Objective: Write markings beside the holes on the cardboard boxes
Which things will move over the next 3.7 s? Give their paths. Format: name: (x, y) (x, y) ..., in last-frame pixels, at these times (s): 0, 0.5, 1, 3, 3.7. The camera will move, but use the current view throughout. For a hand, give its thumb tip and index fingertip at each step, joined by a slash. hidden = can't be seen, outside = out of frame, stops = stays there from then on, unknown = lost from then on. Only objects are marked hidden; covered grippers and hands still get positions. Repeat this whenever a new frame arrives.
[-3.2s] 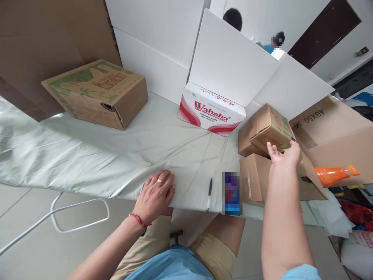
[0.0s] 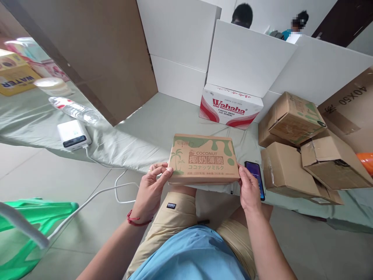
brown coconut-print cardboard box with a corner hole: (203, 159) (192, 165) (201, 183) (214, 192) (208, 186)
left hand: (173, 167)/(171, 180) (153, 178)/(156, 174) (144, 191)/(150, 191) (177, 168)/(172, 176) (182, 181)/(180, 166)
right hand: (240, 167)/(234, 163) (225, 195)/(230, 172) (217, 238)/(212, 237) (273, 198)/(255, 190) (209, 207)/(211, 201)

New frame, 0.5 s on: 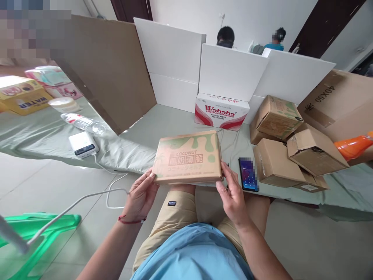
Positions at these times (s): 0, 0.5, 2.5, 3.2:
brown coconut-print cardboard box with a corner hole: (188, 157) (195, 169) (207, 178) (203, 174)
left hand: (156, 172)/(158, 170) (148, 186)/(153, 186) (176, 163)/(171, 170) (179, 168)/(178, 157)
right hand: (217, 182)/(221, 161) (209, 208)/(200, 191) (258, 180)/(245, 177) (206, 199)/(208, 195)

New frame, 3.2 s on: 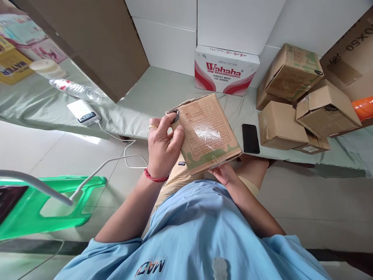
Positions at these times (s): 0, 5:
right hand: (210, 159)/(211, 156) (166, 53)/(177, 67)

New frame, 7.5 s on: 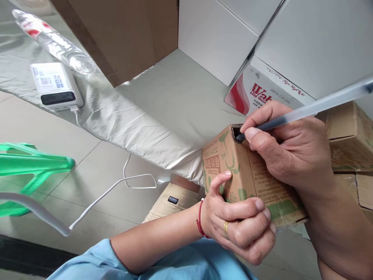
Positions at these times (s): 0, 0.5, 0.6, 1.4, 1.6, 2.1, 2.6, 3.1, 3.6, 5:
translucent pen with black grip: (308, 110) (308, 114) (310, 112) (314, 102) (315, 102) (312, 105) (307, 108) (309, 105) stops
right hand: (247, 128)/(249, 142) (249, 127)/(249, 142) (248, 127)/(251, 144) (263, 119)/(261, 137) (264, 115)/(265, 142) (261, 113)/(257, 131) (250, 117)/(246, 128) (254, 113)/(249, 126) (257, 112)/(251, 124) (263, 119)/(265, 137)

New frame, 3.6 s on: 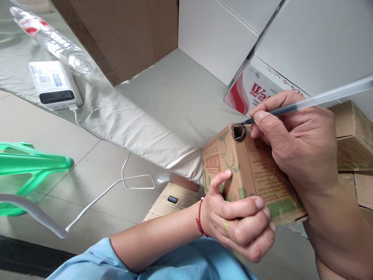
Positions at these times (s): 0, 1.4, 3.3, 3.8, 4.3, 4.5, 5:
brown coconut-print cardboard box with a corner hole: (252, 175) (253, 175) (256, 165) (261, 171) (256, 170) (238, 160) (230, 159)
black smartphone: hidden hidden (266, 191) (263, 199) (280, 187) (295, 176) (280, 167)
left hand: (254, 221)/(263, 233) (258, 222)/(260, 233) (250, 209)/(253, 208) (249, 214)/(260, 223) (252, 217)/(267, 219) (256, 223)/(264, 221) (255, 223)/(262, 223)
right hand: (257, 111)/(251, 123) (262, 118)/(264, 136) (257, 195)/(276, 195) (257, 193)/(268, 193) unknown

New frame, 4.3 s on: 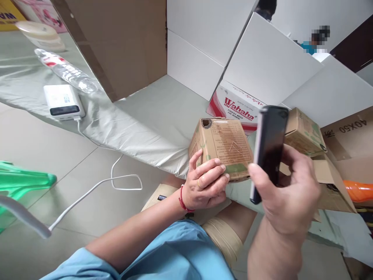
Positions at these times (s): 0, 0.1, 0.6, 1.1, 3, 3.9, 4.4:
brown coconut-print cardboard box with a corner hole: (220, 150) (206, 144) (200, 143) (218, 150) (171, 123) (159, 88) (160, 81)
black smartphone: (241, 166) (236, 144) (227, 141) (280, 159) (248, 185) stops
left hand: (221, 185)/(228, 181) (223, 187)/(227, 183) (222, 187)/(226, 186) (219, 186)/(228, 182) (133, 134)/(126, 117) (176, 107)/(182, 102) (174, 94)/(177, 90)

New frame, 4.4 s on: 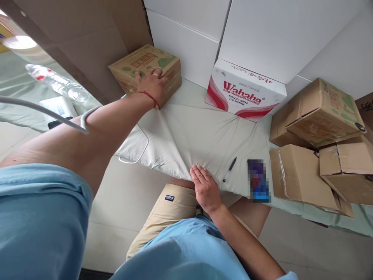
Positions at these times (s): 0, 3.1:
left hand: (165, 87)/(167, 81) (144, 132)/(132, 124)

